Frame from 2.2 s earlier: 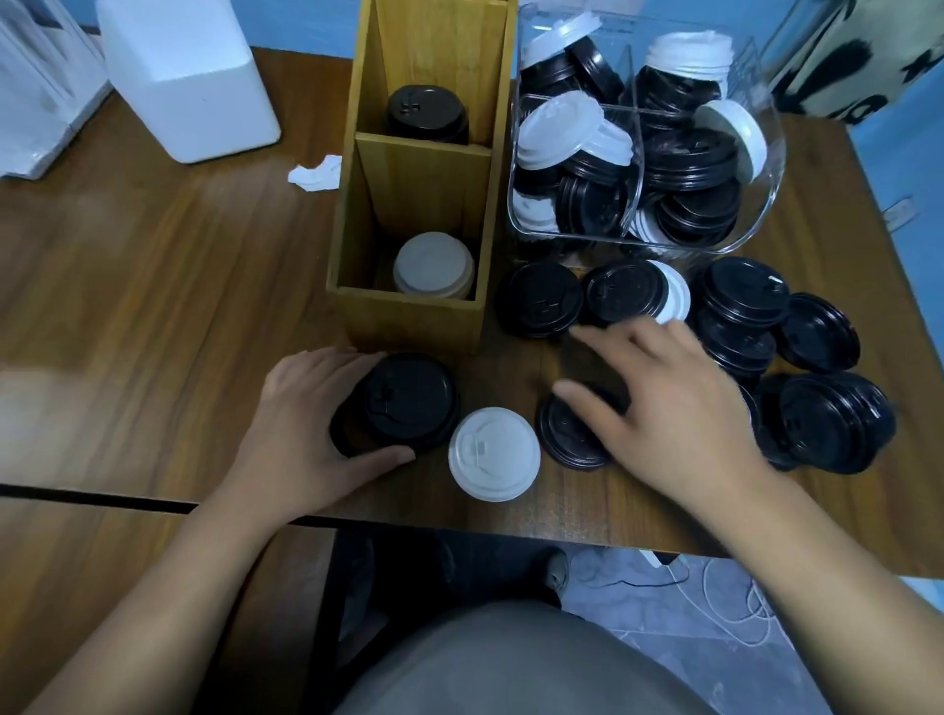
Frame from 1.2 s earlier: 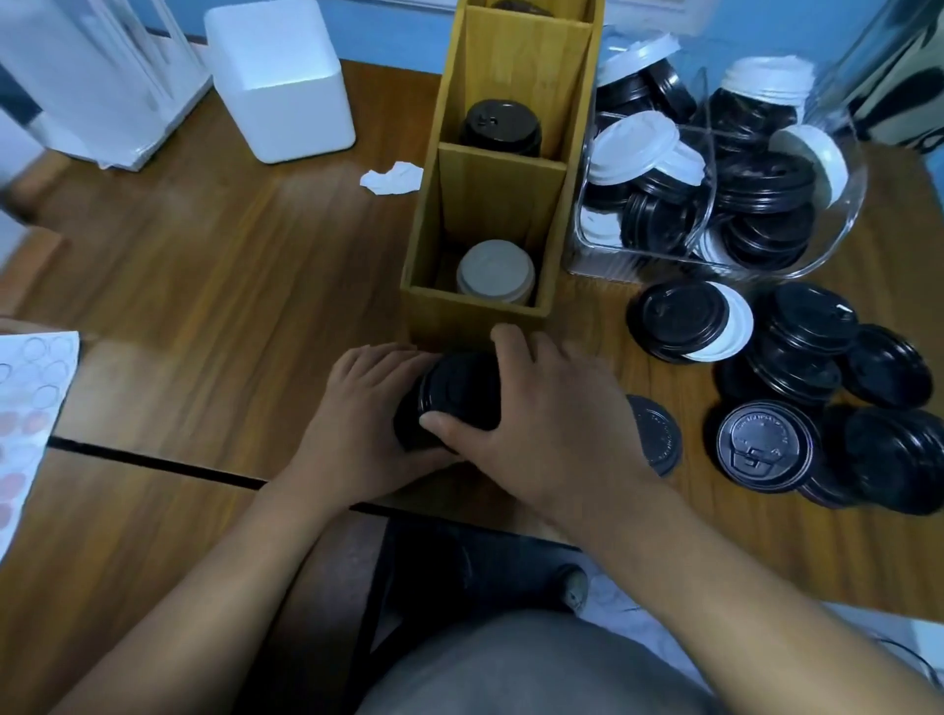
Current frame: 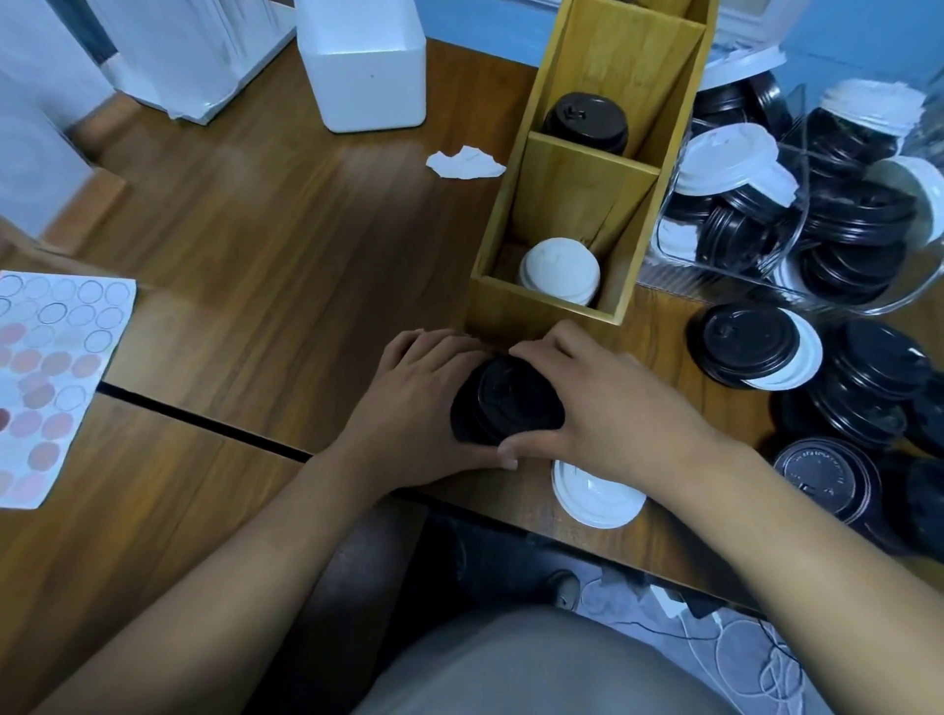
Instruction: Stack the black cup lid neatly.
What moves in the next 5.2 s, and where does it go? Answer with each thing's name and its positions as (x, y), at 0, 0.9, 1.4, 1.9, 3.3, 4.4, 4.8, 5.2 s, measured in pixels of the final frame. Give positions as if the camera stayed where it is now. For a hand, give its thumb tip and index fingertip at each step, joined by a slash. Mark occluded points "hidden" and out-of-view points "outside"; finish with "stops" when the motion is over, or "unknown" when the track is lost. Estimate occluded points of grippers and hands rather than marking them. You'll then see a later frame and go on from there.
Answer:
black cup lid: (510, 397) (504, 403) (536, 396) stops
small black cup lid: (820, 476) (820, 476) (838, 489) (803, 494) (762, 468) (701, 450) stops
small black cup lid: (749, 339) (749, 339) (749, 339) (749, 339) (749, 339) (749, 339) (751, 338) (791, 339)
left hand: (524, 455)/(494, 357) (522, 462)/(502, 352) (534, 457)/(513, 346) (538, 451)/(526, 351) stops
right hand: (497, 454)/(508, 348) (492, 446)/(501, 354) (766, 520)/(781, 421) (764, 522)/(794, 450) (713, 509)/(719, 425) (666, 485)/(655, 401) (750, 370)/(767, 311) (760, 373)/(809, 291)

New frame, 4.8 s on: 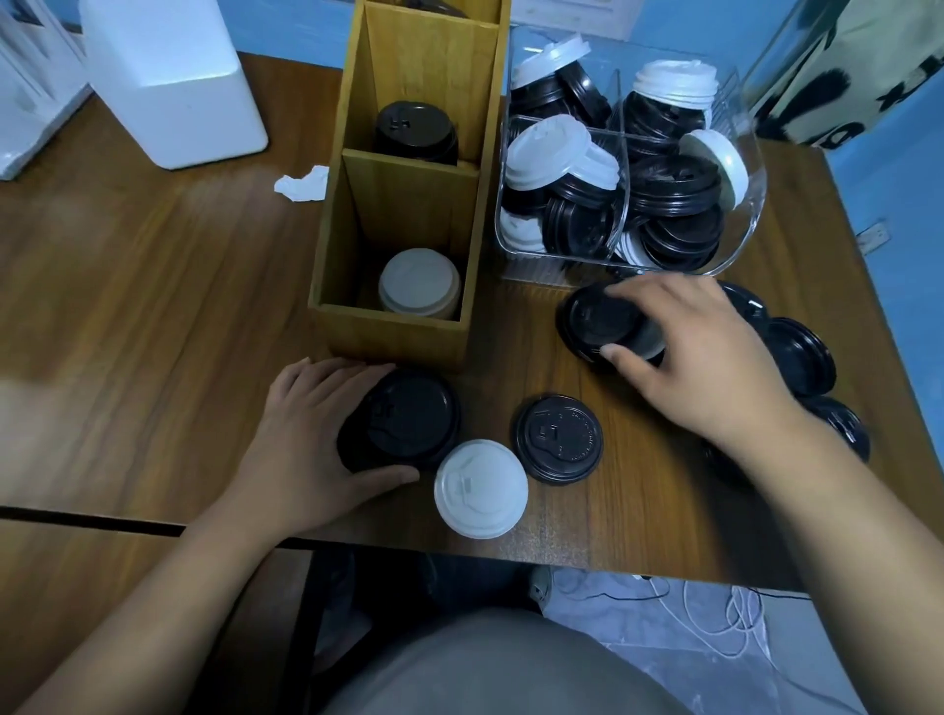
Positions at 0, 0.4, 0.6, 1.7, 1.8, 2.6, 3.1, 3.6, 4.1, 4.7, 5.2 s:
small black cup lid: (605, 318) (633, 314) (593, 399) (562, 430) stops
white cup lid: (649, 339) (649, 339) (649, 339) (620, 323) (617, 318) (486, 480) (481, 481) (500, 477) (486, 483) (486, 482) (490, 492)
right hand: (603, 351)/(610, 291) (610, 352)/(639, 267) (580, 443)/(595, 353) (630, 375)/(629, 344) (629, 369)/(629, 353) (510, 531)/(521, 539) (454, 536)/(472, 436) (501, 543)/(471, 435) (490, 538)/(442, 447) (480, 535)/(464, 438) (576, 358)/(576, 333)

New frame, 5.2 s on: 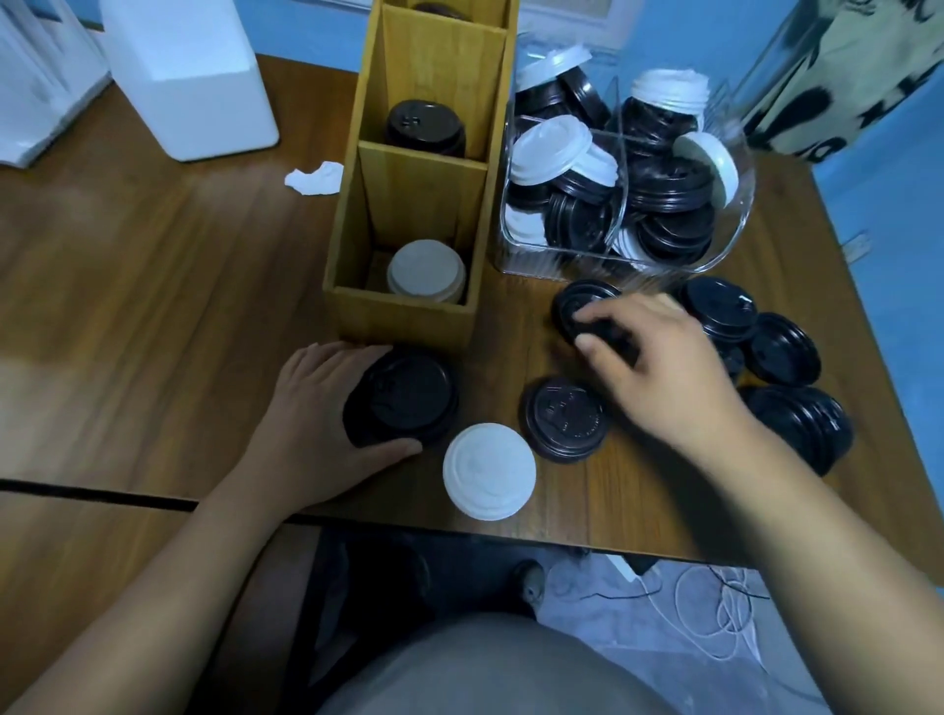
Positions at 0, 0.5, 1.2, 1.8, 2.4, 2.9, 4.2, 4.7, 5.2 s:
black cup lid: (588, 313) (556, 302) (535, 316) (414, 391) (436, 394) (436, 394) (436, 394) (436, 394) hidden
black cup lid: (720, 307) (720, 307) (720, 307) (720, 307) (720, 307) (707, 305) (516, 323) (512, 357) (428, 401)
left hand: (419, 444)/(388, 348) (422, 442)/(390, 347) (421, 443)/(380, 337) (424, 451)/(388, 347) (426, 443)/(388, 349) (463, 451)/(425, 361) (460, 445)/(422, 356) (461, 444)/(415, 349) (461, 452)/(419, 355)
right hand: (577, 343)/(577, 320) (588, 285)/(584, 287) (527, 355)/(536, 279) (406, 432)/(385, 340) (565, 354)/(569, 318) (686, 314)/(734, 273) (506, 349)/(527, 282) (496, 404)/(499, 306) (406, 431)/(406, 330)

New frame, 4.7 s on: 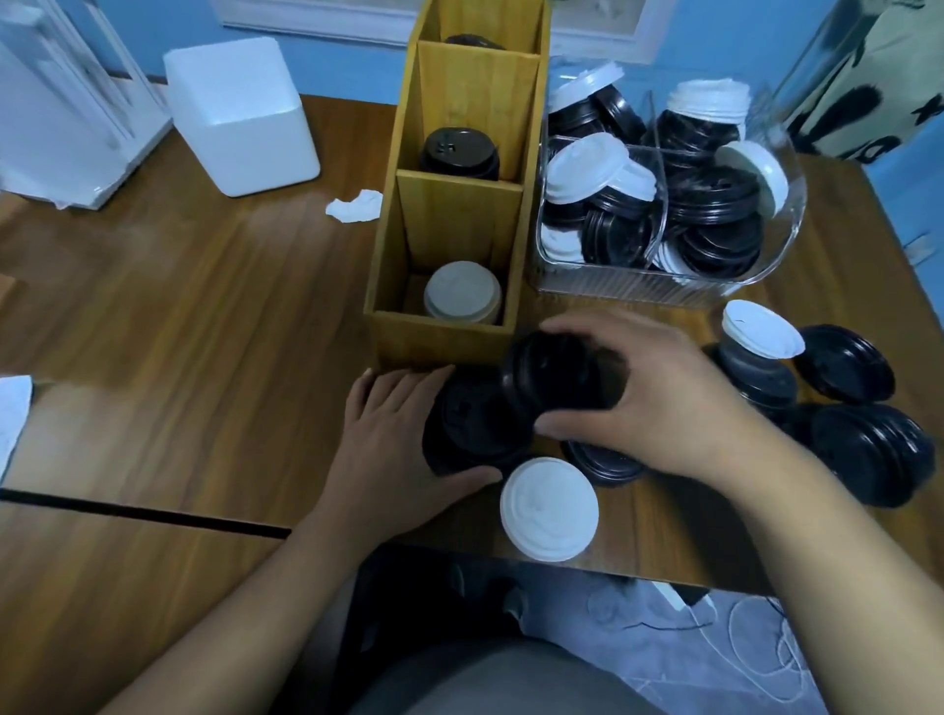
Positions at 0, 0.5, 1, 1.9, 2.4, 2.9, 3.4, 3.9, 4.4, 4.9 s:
black cup lid: (553, 377) (473, 420) (478, 411) stops
white cup lid: (763, 329) (763, 329) (763, 329) (738, 315) (611, 335) (579, 350) (577, 346) (557, 506) (534, 515) (648, 446)
right hand: (538, 426)/(538, 325) (446, 453)/(445, 351) (528, 385)/(533, 339) (697, 325)/(729, 320) (619, 305)/(619, 317) (556, 374)/(588, 321) (554, 370)/(578, 309) (551, 558)/(531, 451) (518, 536)/(502, 429) (638, 433)/(638, 352)

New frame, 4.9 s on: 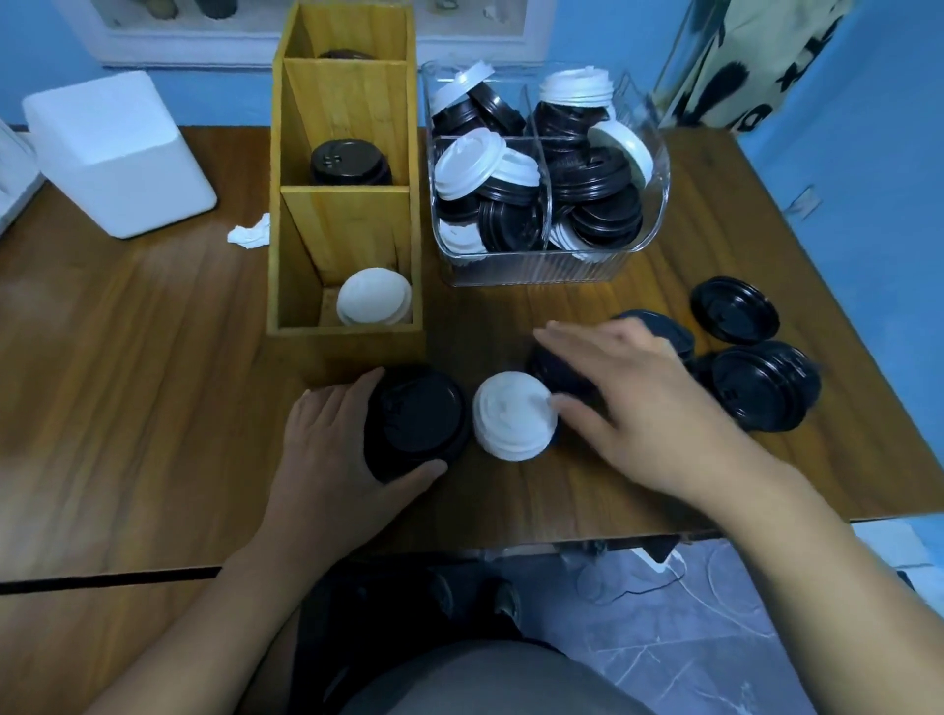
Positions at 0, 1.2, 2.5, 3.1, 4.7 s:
black cup lid: (658, 332) (638, 460) (429, 410) (447, 404) hidden
black cup lid: hidden (656, 343) (656, 343) (642, 340) (425, 413)
left hand: (441, 461)/(378, 371) (469, 455)/(414, 384) (447, 470)/(402, 383) (471, 448)/(406, 382) (466, 460)/(408, 380)
right hand: (549, 403)/(540, 327) (655, 510)/(621, 407) (403, 449)/(441, 364) (628, 387)/(616, 301) (406, 459)/(423, 380)

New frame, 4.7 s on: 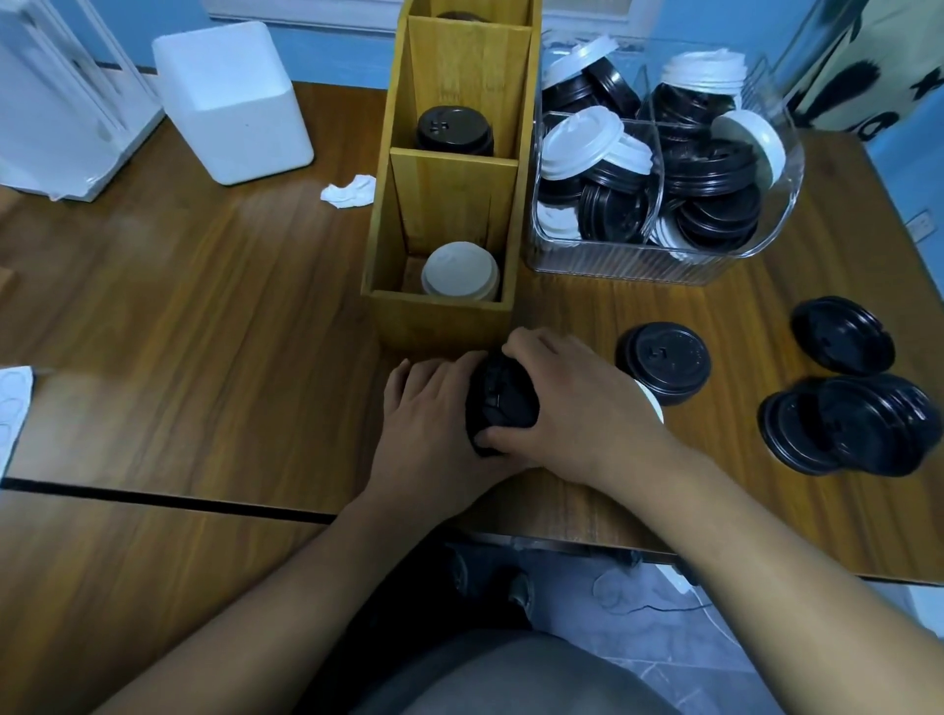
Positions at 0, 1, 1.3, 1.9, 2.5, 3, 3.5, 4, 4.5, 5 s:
black cup lid: (501, 395) (545, 396) (545, 396) (545, 396) (545, 396) hidden hidden hidden hidden hidden
black cup lid: (873, 423) (858, 424) (852, 418) (733, 481) (731, 481) (560, 402) (534, 401) (544, 397) stops
small black cup lid: (794, 429) (794, 429) (794, 429) (794, 429) (794, 429) (794, 429) (794, 429) (794, 429) (768, 434) (760, 455)
left hand: (538, 449)/(485, 360) (525, 464)/(482, 360) (530, 461)/(486, 358) (558, 463)/(505, 360) (568, 460)/(503, 349) (567, 458)/(512, 360) (567, 460)/(512, 361) (568, 450)/(516, 357) stops
right hand: (478, 438)/(504, 362) (834, 476)/(831, 374) (811, 410)/(834, 398) (710, 482)/(765, 442) (694, 513)/(749, 447) (561, 450)/(550, 352) (521, 433)/(515, 349) (568, 419)/(575, 346) (746, 463)/(785, 395) (737, 457)/(780, 390)

